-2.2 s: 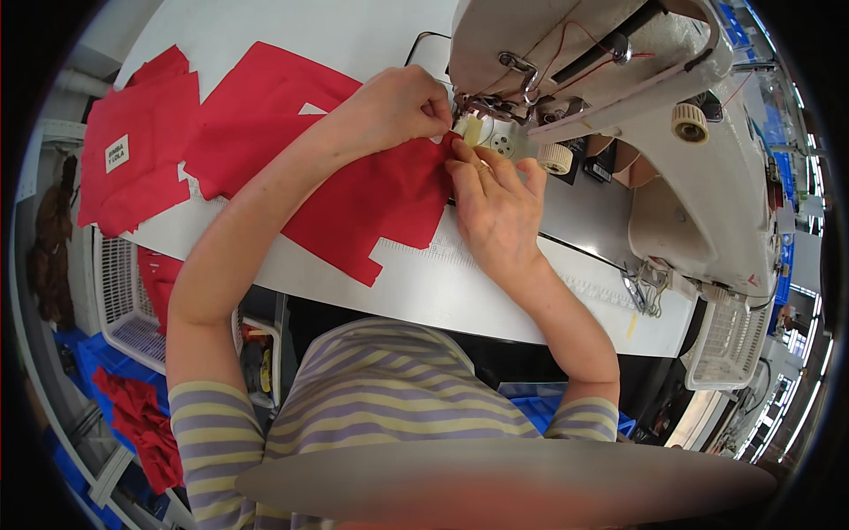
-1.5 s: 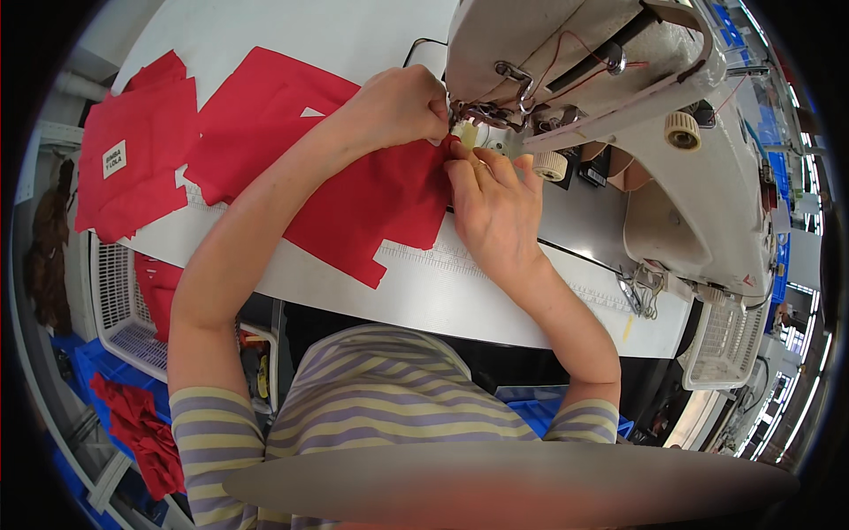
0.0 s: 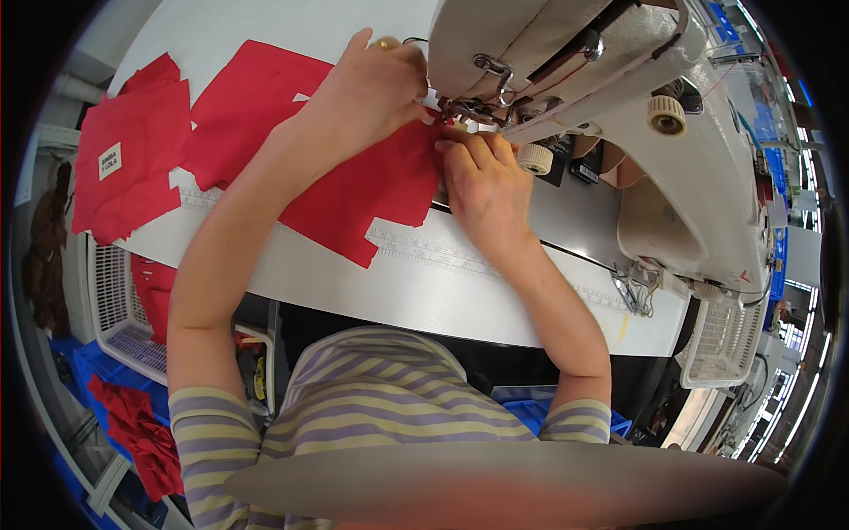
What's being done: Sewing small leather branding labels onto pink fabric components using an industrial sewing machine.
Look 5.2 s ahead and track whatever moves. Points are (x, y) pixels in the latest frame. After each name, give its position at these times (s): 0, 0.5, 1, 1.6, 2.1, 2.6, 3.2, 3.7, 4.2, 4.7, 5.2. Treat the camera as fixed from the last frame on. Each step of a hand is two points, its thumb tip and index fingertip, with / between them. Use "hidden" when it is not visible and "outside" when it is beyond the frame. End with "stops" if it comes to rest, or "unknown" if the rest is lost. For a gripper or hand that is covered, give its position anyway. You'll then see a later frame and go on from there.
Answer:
red fabric pouch lining with white zipper: (325, 156) (315, 153) (314, 158) (321, 160) (318, 149) (310, 151) (308, 154) (324, 172) (329, 178) (317, 156) (320, 153)
left hand: (424, 125)/(419, 104) (410, 153)/(417, 140) (406, 158)/(413, 146) (405, 153)/(421, 143) (400, 129)/(413, 105) (243, 111)/(242, 101) (227, 118)/(227, 147) (333, 224)/(353, 221) (362, 255)/(383, 229) (196, 115)/(212, 99) (372, 177)/(392, 122)
right hand: (455, 158)/(447, 145) (540, 129)/(545, 123) (533, 131)/(538, 126) (468, 159)/(448, 137) (466, 192)/(464, 176) (444, 204)/(441, 177) (382, 229)/(380, 213) (385, 239)/(380, 223) (396, 244)/(392, 228) (388, 231)/(378, 217) (384, 257)/(377, 237)

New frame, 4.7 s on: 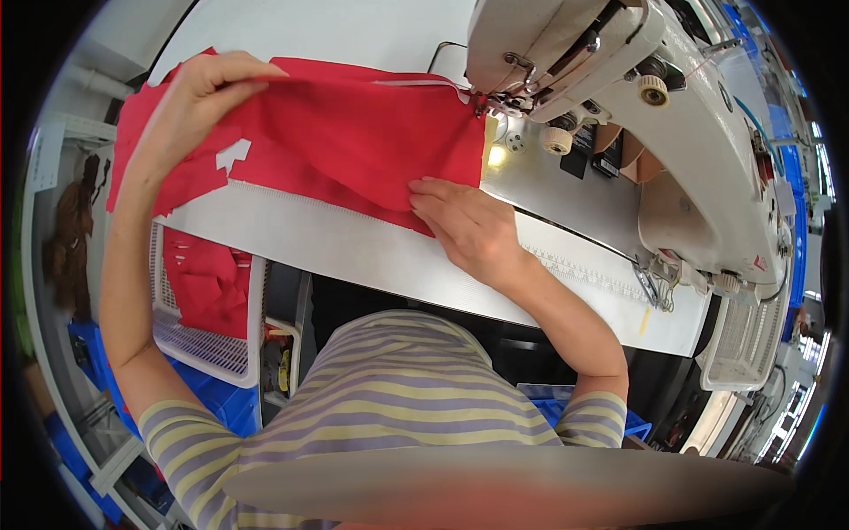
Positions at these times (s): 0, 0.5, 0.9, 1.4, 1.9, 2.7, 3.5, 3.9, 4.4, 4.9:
red fabric pouch lining with white zipper: (365, 143) (367, 142) (370, 125) (366, 121) (366, 121) (366, 121) (366, 121) (366, 121) (362, 123) (364, 117)
black printed care label: hidden hidden (573, 154) (552, 169) (541, 198) (506, 219) (492, 222) (443, 276) (427, 283) (443, 170)
second black printed care label: hidden hidden (618, 154) (618, 154) (611, 157) (526, 230) (510, 232) hidden hidden hidden
left hand: (254, 99)/(270, 86) (413, 166)/(432, 117) (404, 169)/(427, 110) (545, 181)/(551, 193) (559, 190)/(568, 197) (470, 219)/(472, 213) (477, 222)/(481, 202) (426, 272)/(428, 269) (410, 279)/(410, 273) (435, 155)/(428, 153)
right hand: (428, 212)/(421, 198) (424, 239)/(417, 219) (576, 164)/(576, 155) (558, 201)/(565, 198) (612, 170)/(613, 162) (525, 240)/(526, 227) (519, 245)/(522, 240) (490, 222)/(490, 207) (466, 177)/(463, 174) (494, 144)/(494, 135)

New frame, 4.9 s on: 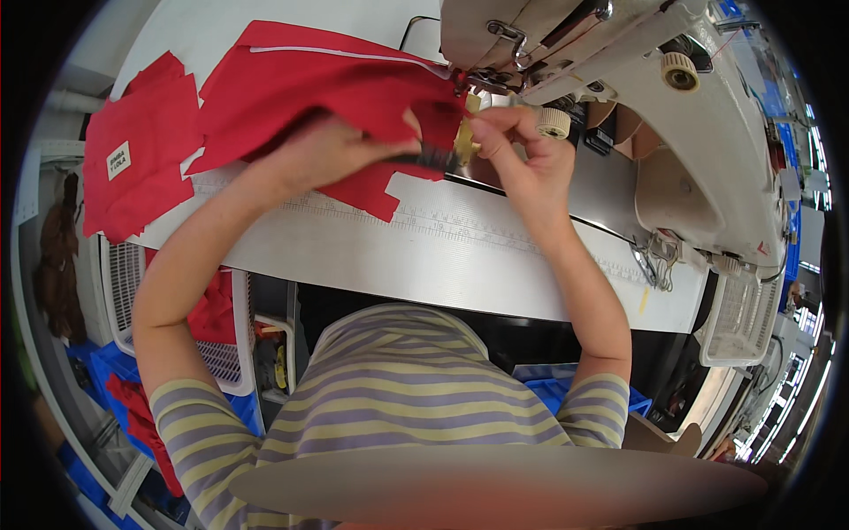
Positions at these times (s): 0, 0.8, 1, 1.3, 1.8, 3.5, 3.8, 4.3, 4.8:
red fabric pouch lining with white zipper: (332, 106) (337, 126) (335, 124) (334, 124) (334, 125) (335, 117) (334, 118) (333, 113) (335, 74)
black printed care label: (422, 158) (414, 122) (416, 120) (414, 120) (413, 120) hidden hidden hidden hidden
left hand: (412, 142)/(404, 139) (420, 105)/(407, 101) (421, 104)/(407, 97) (419, 100)/(403, 95) (417, 104)/(398, 98) (391, 171)/(406, 167) (390, 171)/(408, 168) (390, 175)/(411, 164) (411, 125)/(430, 112)
right hand: (478, 125)/(477, 116) (448, 195)/(443, 168) (494, 155)/(497, 141) (496, 148)/(497, 136) (491, 152)/(483, 133) (477, 156)/(463, 133) (477, 157)/(463, 133) (481, 170)/(455, 144) (481, 152)/(460, 132)

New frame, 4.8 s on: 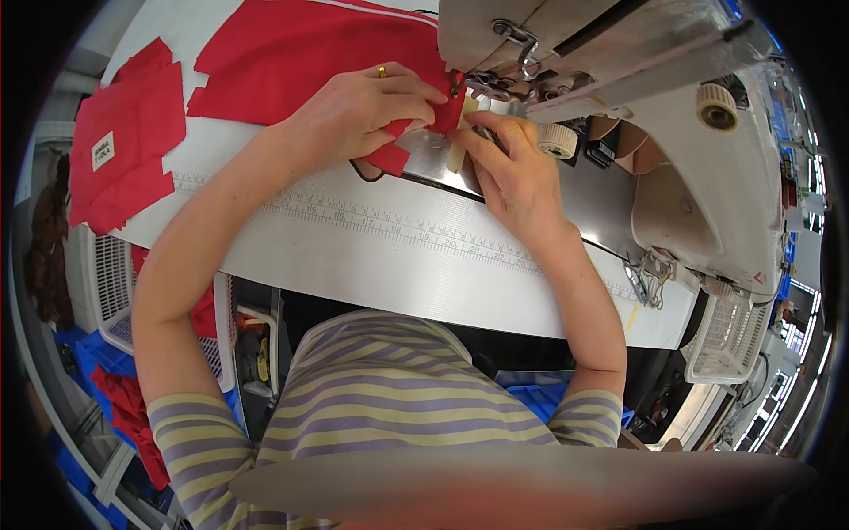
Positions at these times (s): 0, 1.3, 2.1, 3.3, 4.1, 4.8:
red fabric pouch lining with white zipper: (325, 66) (323, 88) (342, 198) (346, 203) (344, 200) (355, 126)
left hand: (402, 125)/(423, 112) (302, 107)/(319, 75) (413, 151)/(432, 124) (348, 315)/(364, 307) (363, 325)/(380, 313) (378, 250)/(400, 231)
right hand: (475, 158)/(453, 135) (485, 147)/(477, 123) (463, 174)/(453, 139) (390, 329)/(380, 329) (401, 339)/(399, 328) (428, 268)/(423, 254)

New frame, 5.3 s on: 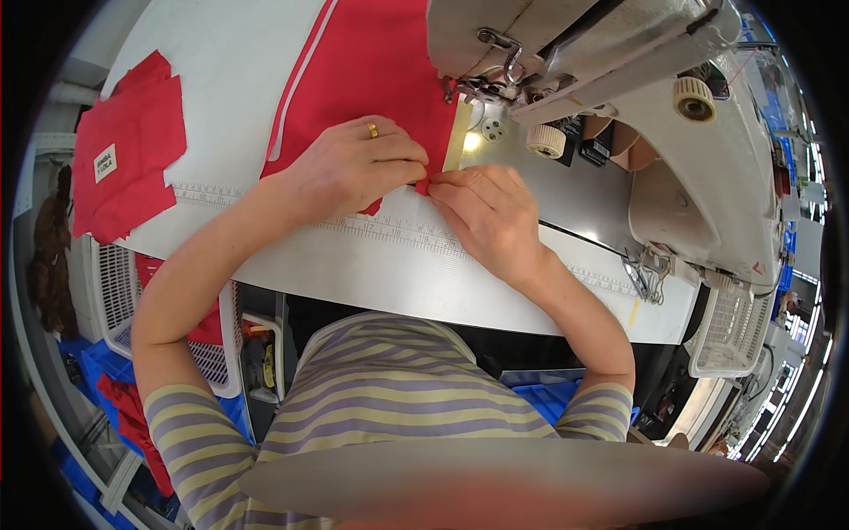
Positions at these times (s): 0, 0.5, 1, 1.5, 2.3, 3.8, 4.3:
red fabric pouch lining with white zipper: (365, 86) (369, 55) (375, 31) (314, 135) (314, 175) (306, 163) (316, 136)
left hand: (394, 181)/(414, 169) (400, 135)/(425, 122) (413, 91)/(434, 91) (333, 167)/(309, 156) (379, 94)/(372, 86) (419, 128)/(418, 119) (432, 94)/(427, 89)
right hand: (442, 203)/(439, 191) (468, 163)/(449, 138) (476, 139)/(465, 109) (454, 181)/(460, 157) (423, 205)/(427, 171) (429, 193)/(437, 156) (437, 168)/(448, 135)

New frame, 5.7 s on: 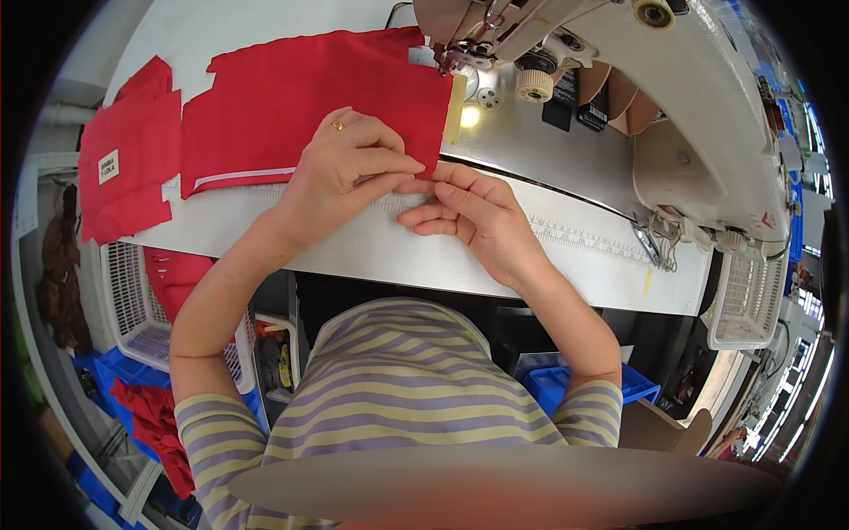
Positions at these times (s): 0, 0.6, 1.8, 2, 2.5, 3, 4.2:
red fabric pouch lining with white zipper: (316, 109) (314, 114) (314, 100) (317, 88) (317, 58) (314, 47) (305, 33)
left hand: (397, 178)/(408, 166) (389, 182)/(406, 172) (396, 179)/(409, 165) (400, 158)/(414, 146) (413, 108)/(426, 99) (411, 92)/(431, 81) (400, 82)/(423, 78)
right hand: (442, 177)/(409, 175) (432, 160)/(413, 182) (478, 128)/(447, 101) (478, 130)/(447, 103) (470, 130)/(446, 109) (474, 110)/(452, 86) (466, 112)/(459, 97)

